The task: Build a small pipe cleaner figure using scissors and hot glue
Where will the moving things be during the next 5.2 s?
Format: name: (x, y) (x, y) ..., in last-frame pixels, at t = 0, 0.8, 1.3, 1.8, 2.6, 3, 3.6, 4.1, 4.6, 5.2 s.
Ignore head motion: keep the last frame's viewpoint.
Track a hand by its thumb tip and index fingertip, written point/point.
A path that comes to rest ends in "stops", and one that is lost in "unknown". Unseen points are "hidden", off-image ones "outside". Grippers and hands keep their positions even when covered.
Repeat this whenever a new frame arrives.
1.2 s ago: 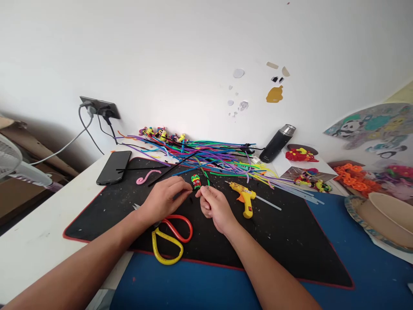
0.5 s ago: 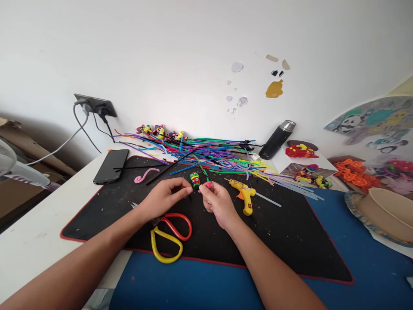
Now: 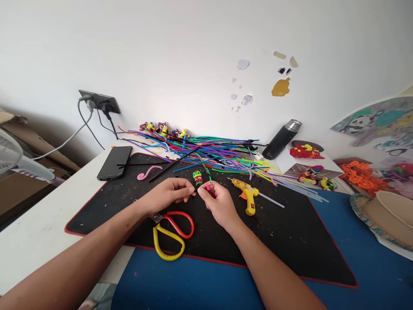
short black pipe cleaner piece: (196, 191) (191, 185) (192, 186) (194, 189) (194, 190) (194, 190) (191, 186) (192, 189) (185, 192) (190, 194)
left hand: (198, 190)/(191, 198) (192, 181)/(187, 188) (194, 181)/(188, 188) (196, 185)/(191, 192) (196, 186)/(190, 192) (196, 186)/(190, 193) (193, 181)/(187, 188) (193, 185)/(188, 191) (187, 193)/(181, 198) (186, 192)/(188, 197)
right hand: (199, 188)/(200, 195) (201, 184)/(200, 194) (190, 192)/(198, 207) (190, 194)/(198, 206) (190, 194)/(197, 204) (189, 193)/(198, 204) (204, 182)/(206, 197) (202, 184)/(204, 191) (200, 187)/(203, 194) (200, 188)/(201, 194)

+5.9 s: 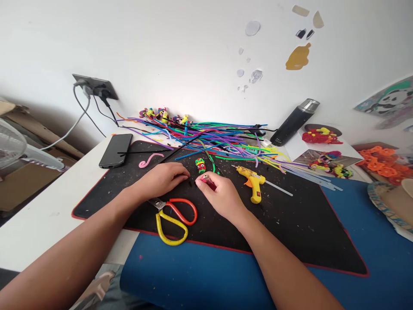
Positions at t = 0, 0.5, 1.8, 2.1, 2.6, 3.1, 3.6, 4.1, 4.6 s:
pink lighter: (209, 183) (210, 179) (180, 165) (180, 168) hidden hidden hidden hidden hidden
short black pipe cleaner piece: (195, 184) (195, 184) (195, 184) (195, 184) (195, 184) (197, 183) (199, 182) (201, 181) (208, 169)
left hand: (187, 176)/(189, 180) (197, 172)/(199, 170) (173, 164)/(171, 165) (173, 167)/(170, 168) (185, 177)/(184, 179) (192, 180)/(196, 184) (196, 177)/(197, 182) (199, 179)/(200, 183) (213, 173)/(206, 171)
right hand: (198, 181)/(197, 185) (205, 181)/(198, 174) (206, 176)/(200, 171) (214, 169)/(207, 169) (215, 167)/(210, 170) (206, 182)/(204, 185) (205, 181)/(203, 184) (205, 182)/(203, 185) (210, 169)/(210, 174)

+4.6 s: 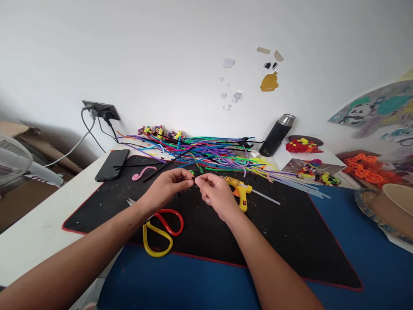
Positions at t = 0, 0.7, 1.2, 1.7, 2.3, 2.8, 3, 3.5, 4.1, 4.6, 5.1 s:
yellow hot glue gun: (241, 189) (241, 189) (241, 189) (235, 187) (239, 190) (225, 180) (223, 168) (229, 171) (218, 178) stops
short black pipe cleaner piece: (194, 179) (196, 177) (186, 171) (186, 172) (191, 177) (191, 175) (189, 174) (191, 172) (186, 169) (190, 169) (189, 170)
left hand: (196, 182)/(192, 181) (198, 179)/(195, 179) (189, 172)/(190, 174) (189, 173)/(188, 174) (193, 180)/(192, 177) (193, 178)/(191, 177) (191, 175)/(189, 175) (193, 174)/(190, 175) (188, 168)/(183, 169) (191, 171)/(185, 170) (192, 171)/(186, 170)
right hand: (194, 178)/(196, 183) (196, 176)/(198, 182) (195, 176)/(195, 182) (228, 188)/(229, 194) (236, 195)/(246, 203) (227, 180)/(228, 186) (227, 169)/(225, 175) (223, 175)/(221, 181) (217, 180)/(210, 188) (216, 180)/(215, 194) (215, 181)/(218, 200)

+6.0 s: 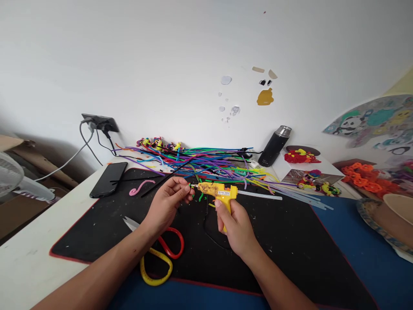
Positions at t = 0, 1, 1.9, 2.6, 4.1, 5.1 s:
yellow hot glue gun: (221, 194) (222, 194) (223, 193) (222, 194) (222, 195) (229, 189)
right hand: (216, 198)/(220, 219) (215, 199)/(219, 220) (216, 198)/(220, 219) (216, 200)/(219, 219) (214, 200)/(218, 218) (222, 192)/(222, 205)

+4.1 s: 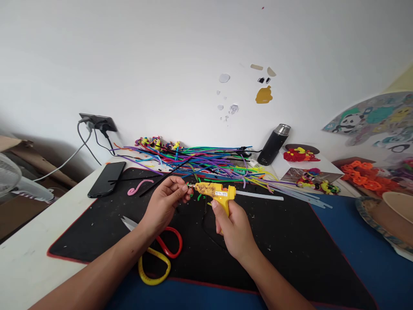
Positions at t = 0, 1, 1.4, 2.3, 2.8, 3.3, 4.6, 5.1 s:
yellow hot glue gun: (219, 194) (227, 189) (238, 201) (244, 207) stops
short black pipe cleaner piece: (188, 186) (185, 183) (187, 187) (209, 203) (207, 203) (207, 203) (208, 205) (200, 184)
left hand: (190, 187)/(183, 185) (186, 183)/(179, 182) (186, 186)/(182, 186) (206, 200)/(203, 198) (208, 203)/(203, 201) (209, 203)/(203, 203) (196, 189)/(191, 191) (191, 185)/(188, 183)
right hand: (212, 199)/(216, 217) (220, 191)/(221, 205) (236, 196)/(229, 208) (214, 204)/(216, 207) (208, 202)/(211, 205) (208, 203)/(211, 206) (209, 202)/(212, 208) (200, 182)/(203, 188)

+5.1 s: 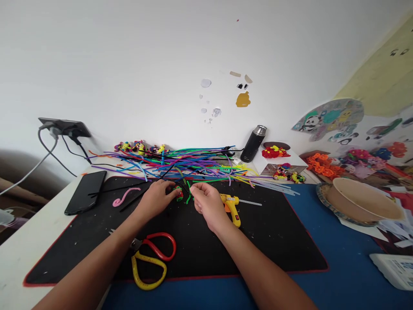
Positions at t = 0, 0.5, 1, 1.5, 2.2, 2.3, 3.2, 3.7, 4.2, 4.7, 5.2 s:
green and red pipe cleaner figure: (179, 194) (183, 197) (184, 197) (184, 199) (184, 189) (184, 189) (189, 194) (189, 195) (189, 195) (187, 191) (185, 190)
left hand: (180, 189)/(177, 187) (185, 193)/(180, 190) (187, 198)/(183, 187) (187, 202)/(182, 197) (186, 190)/(182, 184) (186, 191)/(182, 184) (192, 196)/(188, 190) (192, 196)/(189, 190) (193, 196)/(188, 190) (189, 193)/(186, 187) (186, 190)/(183, 186)
right hand: (189, 187)/(193, 191) (190, 196)/(192, 198) (194, 194)/(195, 197) (194, 195)/(194, 198) (196, 194)/(197, 197) (197, 194)/(197, 196) (196, 196)/(195, 199) (195, 197)/(194, 199) (195, 197)/(193, 199) (198, 193)/(193, 196) (198, 193)/(190, 189)

